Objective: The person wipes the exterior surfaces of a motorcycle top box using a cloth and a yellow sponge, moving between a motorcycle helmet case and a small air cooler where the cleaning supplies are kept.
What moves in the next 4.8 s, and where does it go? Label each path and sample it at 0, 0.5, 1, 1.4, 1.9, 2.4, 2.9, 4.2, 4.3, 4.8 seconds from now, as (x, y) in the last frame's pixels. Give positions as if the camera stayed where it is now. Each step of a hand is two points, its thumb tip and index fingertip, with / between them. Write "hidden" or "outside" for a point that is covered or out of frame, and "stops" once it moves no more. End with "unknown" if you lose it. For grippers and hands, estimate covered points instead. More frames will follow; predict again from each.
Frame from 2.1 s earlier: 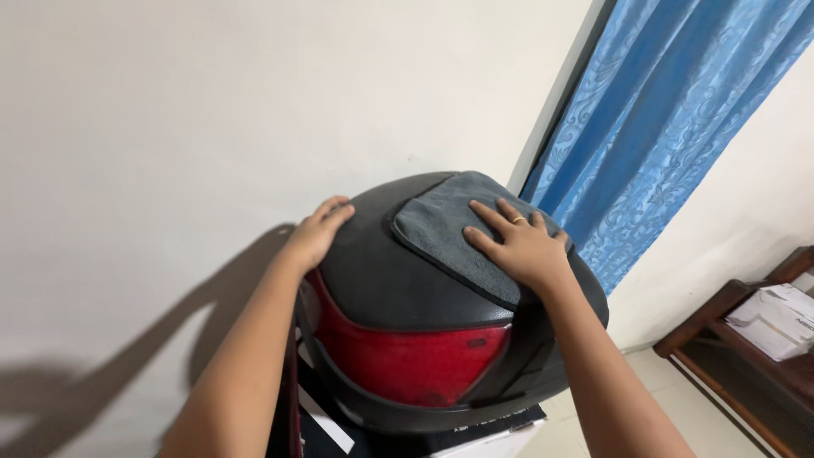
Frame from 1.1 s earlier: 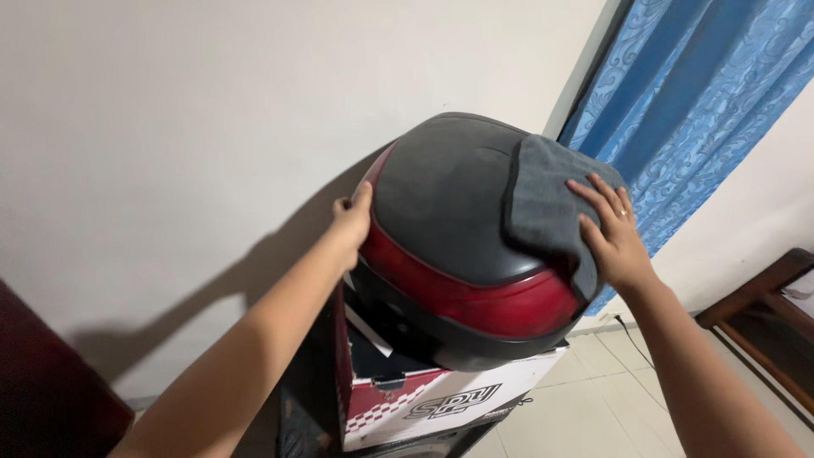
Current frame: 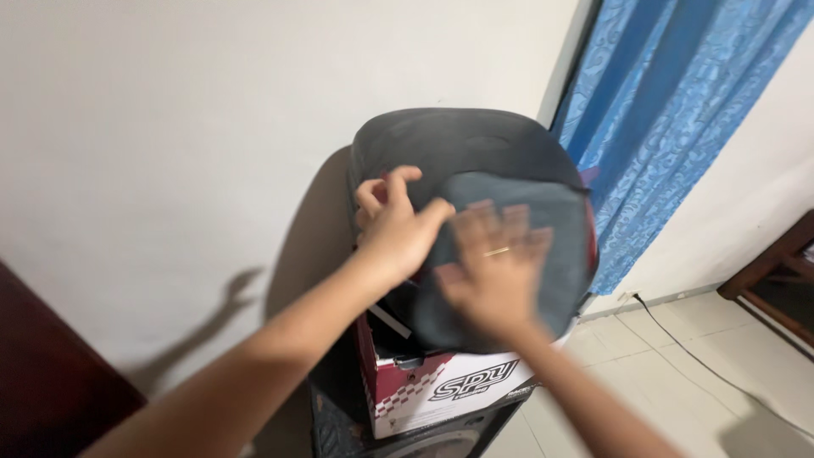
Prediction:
gray and yellow microfiber cloth: (506, 258) (495, 287) (543, 267) (568, 276) (586, 278) (589, 238) (471, 236) (471, 231) (459, 219) (380, 178)
left hand: (445, 204)/(407, 170) (474, 228)/(479, 195) (487, 226)/(495, 192) (486, 216)/(488, 193) (487, 216)/(489, 193) (486, 203)/(492, 187) (362, 197)/(366, 185) (439, 217)/(411, 184) (408, 194)/(383, 170) (319, 168)/(331, 176)
right hand: (448, 273)/(465, 224) (477, 329)/(440, 320) (503, 310)/(502, 290) (563, 254)/(584, 229) (585, 244)/(563, 240) (555, 214)/(558, 184) (411, 263)/(391, 233) (441, 228)/(428, 192) (411, 211)/(396, 172) (332, 167)/(328, 157)

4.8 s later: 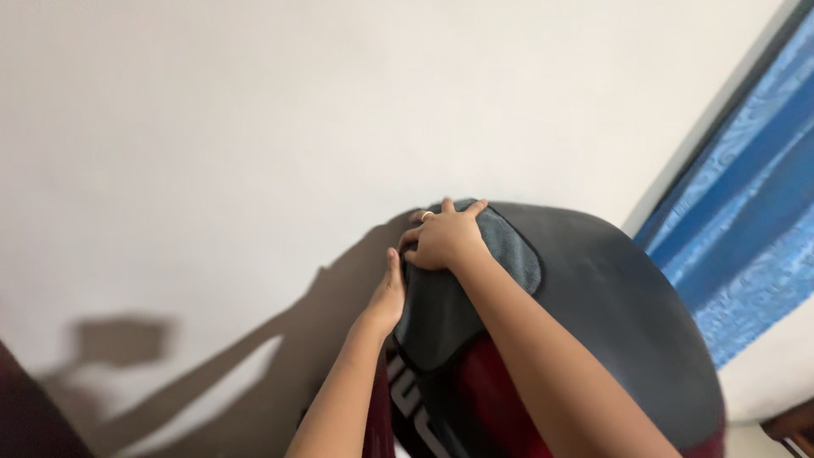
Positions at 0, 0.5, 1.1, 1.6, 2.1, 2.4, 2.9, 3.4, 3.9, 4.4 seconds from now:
gray and yellow microfiber cloth: (460, 277) (460, 282) (559, 396) (483, 270) (474, 244) (534, 317) (604, 397) (596, 277) (580, 247) (600, 267)
left hand: (391, 250)/(395, 252) (386, 269)/(382, 263) (562, 368)/(554, 304) (455, 206)/(446, 187) (429, 192)/(418, 193) (525, 258)/(504, 221) (657, 391)/(628, 314) (603, 228)/(570, 204) (586, 200)/(555, 206) (626, 242)/(598, 214)
right hand: (409, 255)/(403, 239) (416, 278)/(418, 258) (543, 383)/(554, 323) (446, 224)/(453, 196) (428, 208)/(438, 199) (514, 276)/(517, 234) (629, 389)/(642, 330) (585, 237)/(575, 211) (569, 210)/(555, 207) (609, 235)/(602, 218)

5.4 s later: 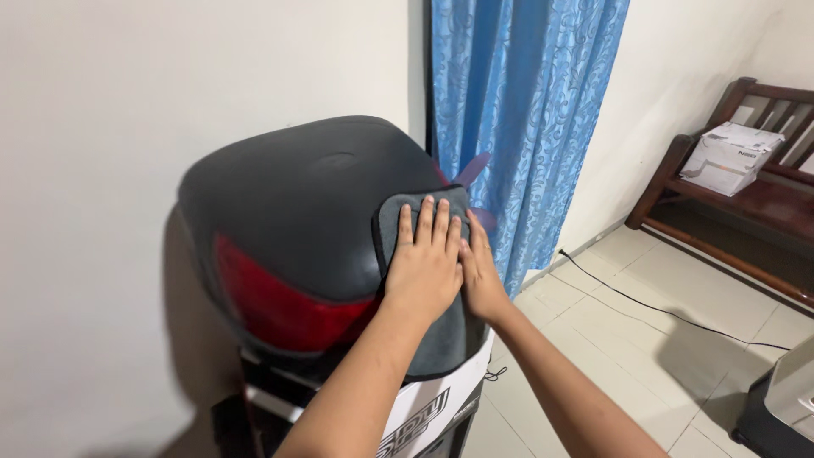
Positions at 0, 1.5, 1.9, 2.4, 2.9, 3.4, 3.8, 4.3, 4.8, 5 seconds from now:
gray and yellow microfiber cloth: (426, 270) (433, 198) (404, 162) (431, 252) (344, 145) (375, 223) (333, 151) (261, 220) (346, 280) (335, 277)
left hand: (461, 263)/(456, 213) (368, 119)/(349, 111) (362, 105)/(350, 91) (286, 153)/(275, 148) (270, 146)/(256, 139) (253, 160)/(246, 150) (150, 244)/(137, 230) (134, 280)/(109, 260) (207, 272)/(190, 241) (231, 257)/(220, 232)
right hand: (464, 245)/(471, 213) (424, 174)/(418, 161) (396, 150)/(393, 131) (418, 280)/(419, 219) (291, 141)/(298, 123) (371, 258)/(338, 207) (291, 146)/(300, 129) (240, 290)/(228, 267) (362, 365)/(300, 337) (337, 371)/(281, 326)

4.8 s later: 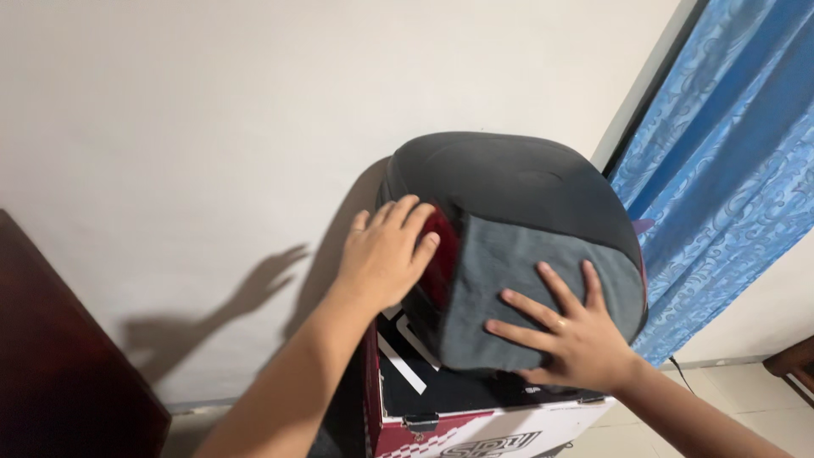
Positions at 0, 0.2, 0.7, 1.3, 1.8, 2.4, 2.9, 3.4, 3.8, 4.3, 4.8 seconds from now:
gray and yellow microfiber cloth: (537, 295) (527, 288) (458, 277) (426, 218) (416, 264) (530, 420) (414, 291) (490, 404) (556, 401) (674, 316) (662, 294)
left hand: (431, 234)/(423, 203) (447, 230)/(440, 204) (376, 246)/(370, 217) (363, 224)/(355, 196) (362, 226)/(359, 195) (445, 290)/(520, 259) (428, 272)/(501, 247) (435, 278)/(502, 248) (544, 299)/(576, 254) (573, 319)/(601, 270) (571, 315)/(593, 263)
right hand: (512, 375)/(483, 324) (489, 368)/(469, 307) (419, 334)/(403, 290) (392, 242)/(392, 210) (403, 281)/(410, 262) (518, 409)/(520, 393) (464, 318)/(467, 313) (484, 395)/(491, 382) (529, 367)/(543, 353) (691, 287)/(707, 302) (664, 262)/(634, 255)

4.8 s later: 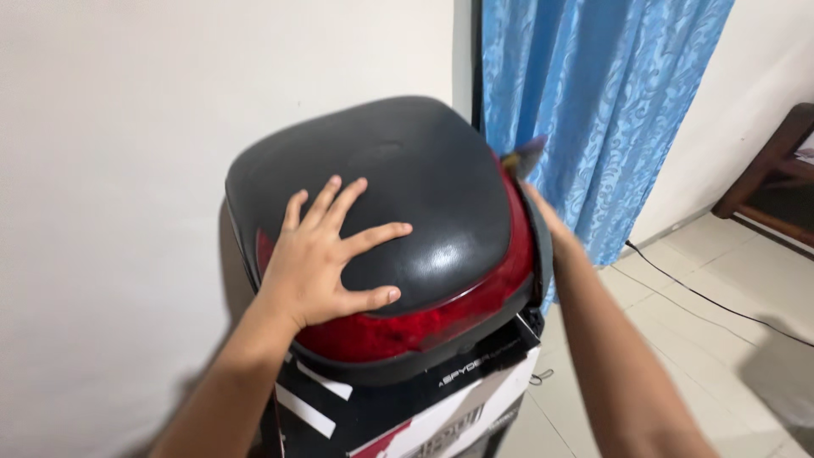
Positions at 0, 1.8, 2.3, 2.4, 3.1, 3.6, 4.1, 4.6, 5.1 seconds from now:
gray and yellow microfiber cloth: (532, 210) (463, 344) (459, 343) (466, 365) (428, 368) (373, 385) (485, 352) (471, 342) (536, 302)
left hand: (397, 298)/(401, 228) (417, 288)/(419, 254) (421, 297)/(423, 259) (419, 299)/(422, 262) (410, 288)/(413, 250) (397, 395)/(401, 358) (376, 421)/(386, 368) (462, 344)/(500, 300) (479, 305)/(518, 243)
right hand: (518, 178)/(496, 181) (424, 336)/(438, 322) (418, 370)/(422, 336) (464, 350)/(462, 330) (400, 377)/(412, 352) (368, 392)/(356, 361) (503, 334)/(492, 315) (432, 350)/(450, 317) (539, 302)/(531, 280)

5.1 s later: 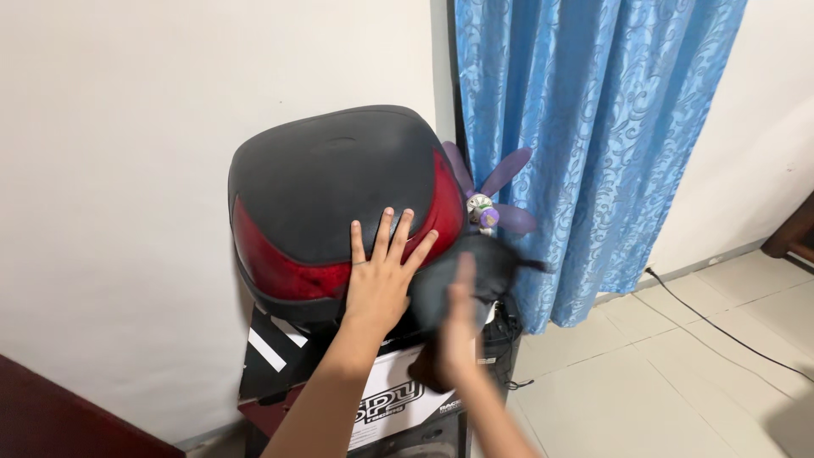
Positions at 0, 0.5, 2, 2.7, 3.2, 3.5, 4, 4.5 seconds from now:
gray and yellow microfiber cloth: (464, 290) (466, 261) (404, 197) (433, 184) (461, 234) (424, 171) (358, 120) (448, 169)
black motorcycle top box with red reflector: (346, 219) (346, 219) (310, 241) (306, 237) (341, 236) (338, 232) (342, 244) (331, 227)
left hand: (400, 284)/(433, 229) (384, 282)/(429, 234) (386, 271)/(352, 217) (270, 262)/(190, 254) (254, 253)/(216, 217) (245, 237)/(221, 205) (311, 237)/(276, 207) (328, 237)/(289, 202)
right hand: (462, 289)/(467, 271) (462, 243)/(451, 233) (354, 217)/(364, 177) (421, 142)/(411, 153) (436, 230)/(470, 189) (382, 176)/(393, 135) (353, 125)/(359, 125) (445, 167)/(445, 158)

